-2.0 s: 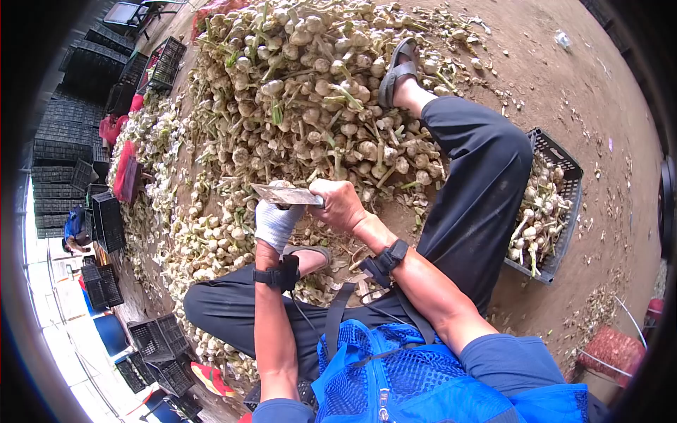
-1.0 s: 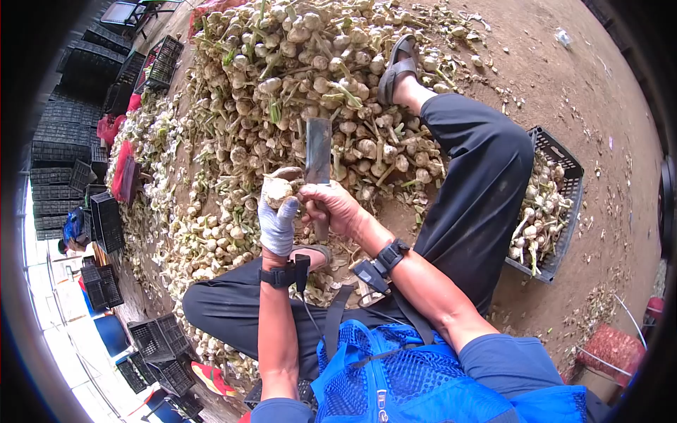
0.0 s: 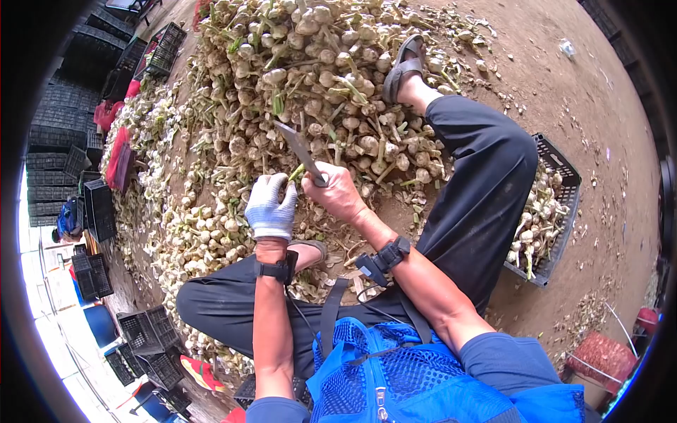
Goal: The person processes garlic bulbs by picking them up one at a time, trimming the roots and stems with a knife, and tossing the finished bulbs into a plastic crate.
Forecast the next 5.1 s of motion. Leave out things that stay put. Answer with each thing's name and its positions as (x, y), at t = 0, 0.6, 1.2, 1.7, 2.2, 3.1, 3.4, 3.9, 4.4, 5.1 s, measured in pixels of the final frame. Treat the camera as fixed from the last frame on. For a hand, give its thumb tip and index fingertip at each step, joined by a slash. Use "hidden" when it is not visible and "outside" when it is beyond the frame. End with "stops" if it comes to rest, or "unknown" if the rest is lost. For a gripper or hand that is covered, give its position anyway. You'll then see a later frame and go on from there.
cleaver knife: (303, 154) (365, 144) (364, 141) (320, 142) (285, 188) (340, 148) (313, 163) (317, 139) (290, 198) (289, 176)
garlic bulb with long thick stem: hidden hidden (322, 165) (308, 165) (281, 178) (280, 183) (252, 176) (236, 190) (228, 195) (236, 197)
left hand: (289, 184)/(283, 178) (200, 198)/(193, 193) (305, 177)/(308, 176) (310, 190)/(304, 168) (297, 189)/(296, 181) (304, 194)/(293, 175) (255, 185)/(266, 163) (238, 201)/(244, 173) (219, 196)/(232, 182) (230, 205)/(239, 187)
right hand: (305, 180)/(312, 184) (346, 160)/(348, 164) (347, 156)/(349, 164) (309, 174)/(312, 177) (308, 198)/(313, 187) (336, 166)/(340, 174) (299, 187)/(298, 199) (298, 176)/(303, 183) (297, 223)/(304, 227) (293, 194)/(301, 198)

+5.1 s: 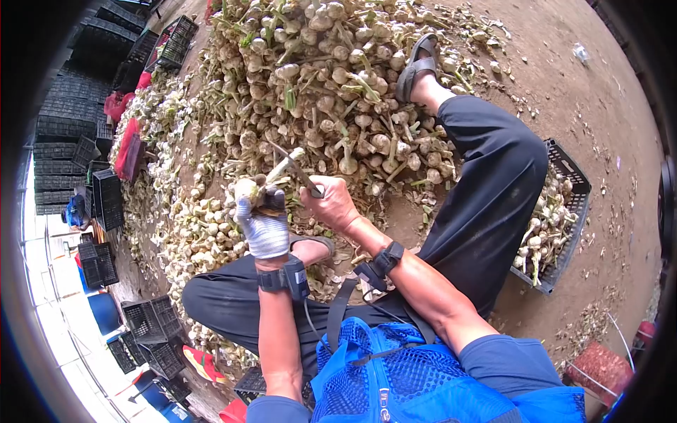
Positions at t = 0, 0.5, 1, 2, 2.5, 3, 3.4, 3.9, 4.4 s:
cleaver knife: (299, 172) (303, 179) (319, 202) (377, 133) (365, 139) (307, 167) (290, 189) (314, 161) (326, 152)
garlic bulb with long thick stem: (245, 191) (254, 193) (208, 204) hidden hidden hidden hidden hidden hidden
garlic bulb with loose white skin: (348, 165) (348, 165) (348, 165) (341, 165) (338, 153) (285, 164) (290, 170) (294, 184) (268, 174)
left hand: (239, 199)/(249, 182) (243, 197)/(254, 185) (191, 214)/(208, 183) (345, 170)/(341, 162) (338, 164)/(333, 162) (311, 174)/(294, 151) (310, 189)/(301, 172) (318, 194)/(310, 190) (288, 186)/(286, 160)
right hand: (303, 191)/(311, 195) (308, 204)/(315, 210) (330, 223)/(336, 225) (358, 149)/(358, 157) (351, 144)/(348, 161) (319, 175)/(328, 168) (311, 195)/(318, 184) (338, 177)/(345, 176) (312, 179)/(310, 188)

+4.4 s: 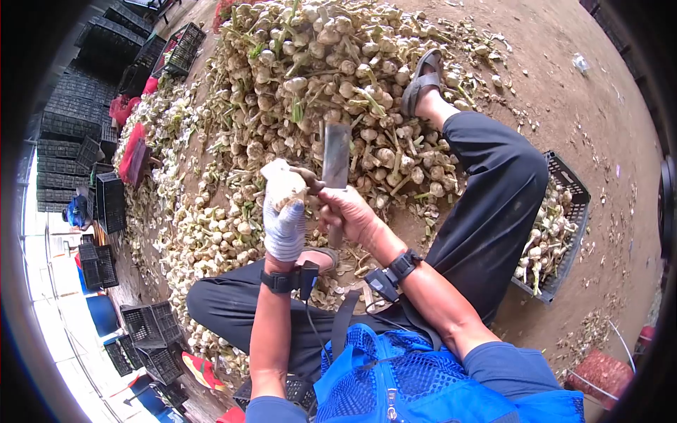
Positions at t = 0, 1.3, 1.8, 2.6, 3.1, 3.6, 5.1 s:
cleaver knife: (335, 166) (379, 166) (377, 156) (306, 187) (304, 201) (353, 155) (374, 165)
large garlic bulb: hidden (336, 111) (335, 115) (299, 172) (294, 184) (287, 185) hidden
left hand: (301, 198)/(298, 172) (324, 132)/(304, 124) (340, 126)/(320, 113) (314, 193)/(303, 173) (319, 205)/(308, 188) (311, 198)/(293, 169) (205, 180)/(210, 170)
right hand: (321, 192)/(319, 200) (361, 178)/(361, 187) (359, 169)/(359, 176) (322, 198)/(330, 189) (317, 198)/(326, 195) (346, 179)/(346, 188) (358, 179)/(359, 185)

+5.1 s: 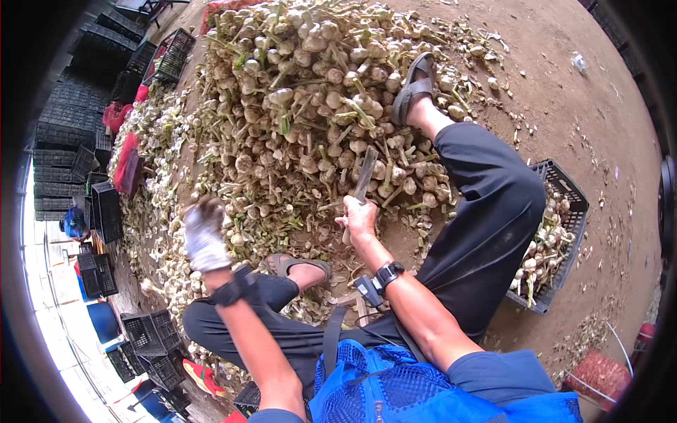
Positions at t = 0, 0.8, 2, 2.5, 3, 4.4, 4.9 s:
cleaver knife: (363, 182) (361, 180) (292, 208) (287, 229) (313, 191) (314, 216) (363, 177)
garlic bulb with curved green stem: hidden hidden (289, 200) (291, 212) (290, 222) (273, 220) hidden
left hand: (191, 207)/(195, 195) (317, 174)/(324, 162) (308, 215)/(304, 205) (301, 229)/(298, 210) (303, 230)/(297, 221) (283, 216)/(286, 216) (175, 241)/(184, 232)
right hand: (347, 196)/(348, 203) (346, 194)/(346, 202) (309, 218)/(321, 210) (307, 232)/(314, 224) (330, 211)/(337, 211) (305, 226)/(310, 226) (345, 193)/(345, 199)

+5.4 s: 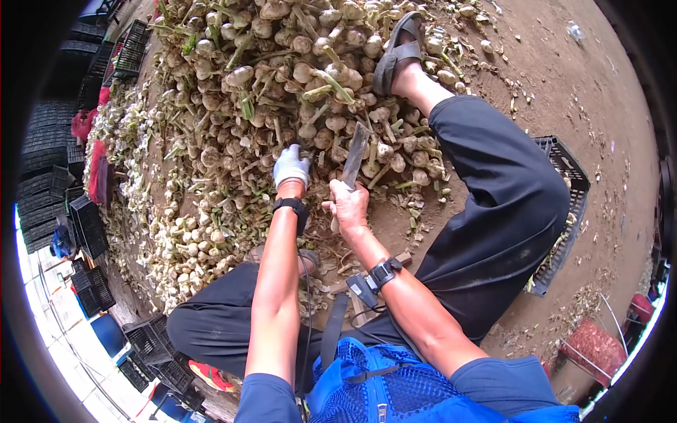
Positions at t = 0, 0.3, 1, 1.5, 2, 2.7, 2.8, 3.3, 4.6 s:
cleaver knife: (353, 163) (353, 172) (268, 220) (266, 243) (293, 198) (273, 206) (270, 202) (354, 167) (308, 175)
garlic bulb with pale stem: hidden (309, 173) (255, 224) (256, 223) (247, 231) (237, 239) (238, 241) hidden hidden
left hand: (305, 158)/(296, 145) (277, 177)/(278, 176) (284, 237)/(271, 213) (283, 240)/(270, 225) (269, 241)/(252, 212) (253, 231)/(248, 220) (253, 232)/(250, 221) (161, 262)/(163, 243) (302, 229)/(284, 196)
right hand: (333, 178)/(334, 186) (334, 177)/(334, 193) (286, 233)/(294, 226) (285, 237)/(292, 228) (283, 225)/(281, 232) (279, 226)/(288, 227) (287, 228)/(293, 229) (333, 188)/(333, 195) (291, 212)/(296, 218)

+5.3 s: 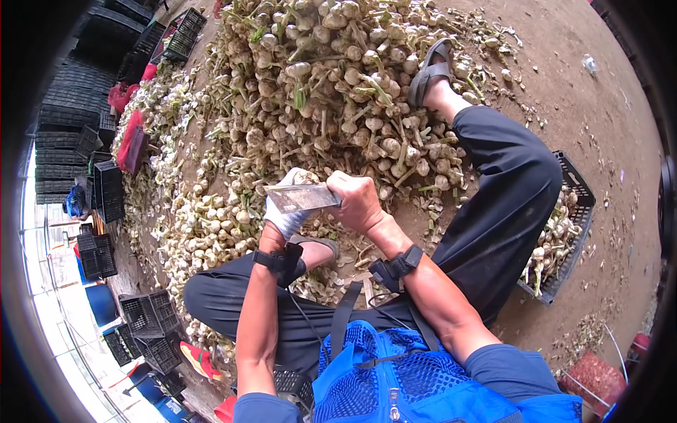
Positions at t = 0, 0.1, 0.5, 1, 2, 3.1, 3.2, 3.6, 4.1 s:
cleaver knife: (305, 197) (305, 198) (355, 151) (347, 142) (371, 163) (364, 146) (358, 149) (324, 168) (307, 197)
garlic bulb with pale stem: (303, 180) (302, 181) (299, 185) (281, 193) hidden hidden hidden hidden hidden
small white garlic bulb: hidden hidden hidden hidden hidden (330, 162) (328, 171) (298, 174) (300, 185)
left hand: (322, 198)/(312, 179) (324, 200)/(314, 185) (315, 192)/(303, 170) (296, 194)/(289, 174) (231, 174)/(229, 167) (334, 168)/(328, 157) (332, 183)/(322, 159) (314, 183)/(302, 164) (319, 202)/(311, 196)
right hand: (323, 200)/(331, 192) (322, 198)/(331, 191) (345, 174)/(345, 182) (325, 174)/(331, 182) (355, 181)/(356, 185) (346, 160)/(339, 167) (341, 166)/(331, 169) (326, 183)/(334, 183) (316, 205)/(322, 194)

